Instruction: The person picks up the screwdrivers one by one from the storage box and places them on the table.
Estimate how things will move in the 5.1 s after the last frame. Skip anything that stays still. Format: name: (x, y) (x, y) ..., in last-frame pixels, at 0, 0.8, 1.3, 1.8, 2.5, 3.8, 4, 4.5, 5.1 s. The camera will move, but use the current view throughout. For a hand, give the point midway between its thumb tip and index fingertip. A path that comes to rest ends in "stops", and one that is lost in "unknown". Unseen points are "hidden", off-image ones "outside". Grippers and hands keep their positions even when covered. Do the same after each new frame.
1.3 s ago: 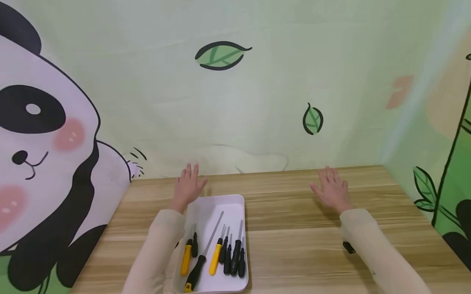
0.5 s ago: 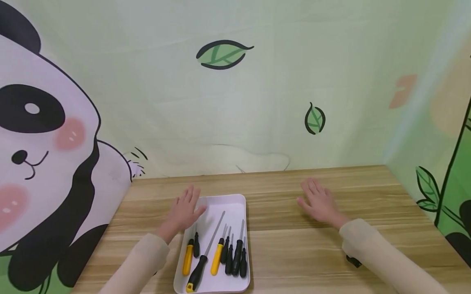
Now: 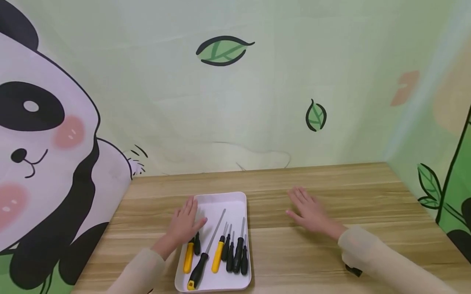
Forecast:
right hand: (281, 197) (266, 214) unknown

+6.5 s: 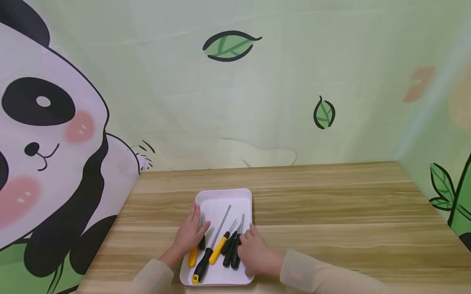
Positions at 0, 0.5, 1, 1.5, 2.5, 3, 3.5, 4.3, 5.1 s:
small black screwdriver: hidden hidden hidden hidden hidden hidden hidden (248, 228) (257, 223)
right hand: (243, 252) (240, 246) (242, 250) (242, 241) (243, 233) (245, 231) (249, 230) (254, 228) (256, 222)

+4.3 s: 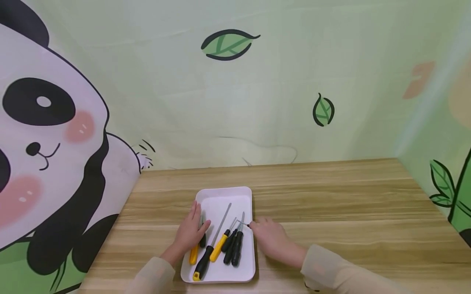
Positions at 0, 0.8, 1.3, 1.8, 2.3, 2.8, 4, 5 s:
small black screwdriver: (248, 225) (257, 220) (263, 219) (267, 217) (273, 215) (276, 213) stops
right hand: (254, 225) (256, 219) (259, 217) (263, 213) (268, 211) (270, 209) stops

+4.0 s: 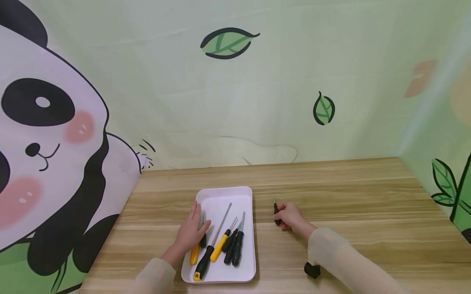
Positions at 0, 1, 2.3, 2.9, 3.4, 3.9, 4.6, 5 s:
right hand: (270, 209) (271, 207) (259, 211) (247, 221) (241, 224) (236, 231) (232, 243) (233, 245)

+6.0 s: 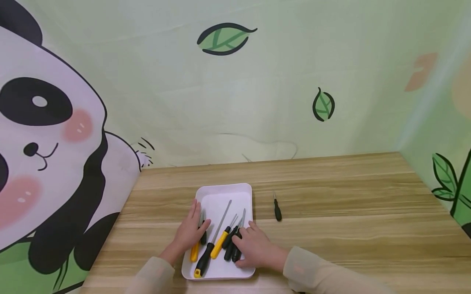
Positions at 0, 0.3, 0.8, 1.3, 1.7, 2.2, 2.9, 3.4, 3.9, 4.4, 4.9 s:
larger black screwdriver: (239, 234) (240, 234) (239, 234) (241, 233) (240, 232) (239, 230) (239, 224) (244, 218) (246, 218) (252, 217) (255, 216)
right hand: (232, 244) (232, 244) (232, 244) (234, 244) (236, 236) (237, 235) (237, 227) (240, 219) (239, 216) (245, 214) (250, 210)

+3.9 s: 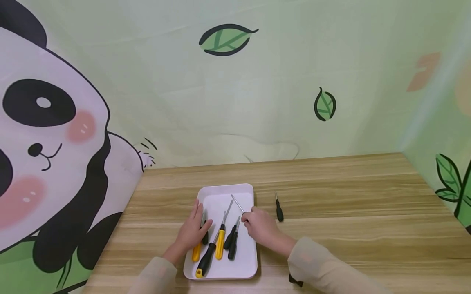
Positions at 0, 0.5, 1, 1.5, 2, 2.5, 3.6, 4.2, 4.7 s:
larger black screwdriver: (247, 218) (254, 217) (257, 216) (261, 213) (268, 208) (277, 202) (287, 205) stops
right hand: (240, 216) (247, 215) (251, 210) (254, 206) (260, 201) (270, 196) (279, 197) stops

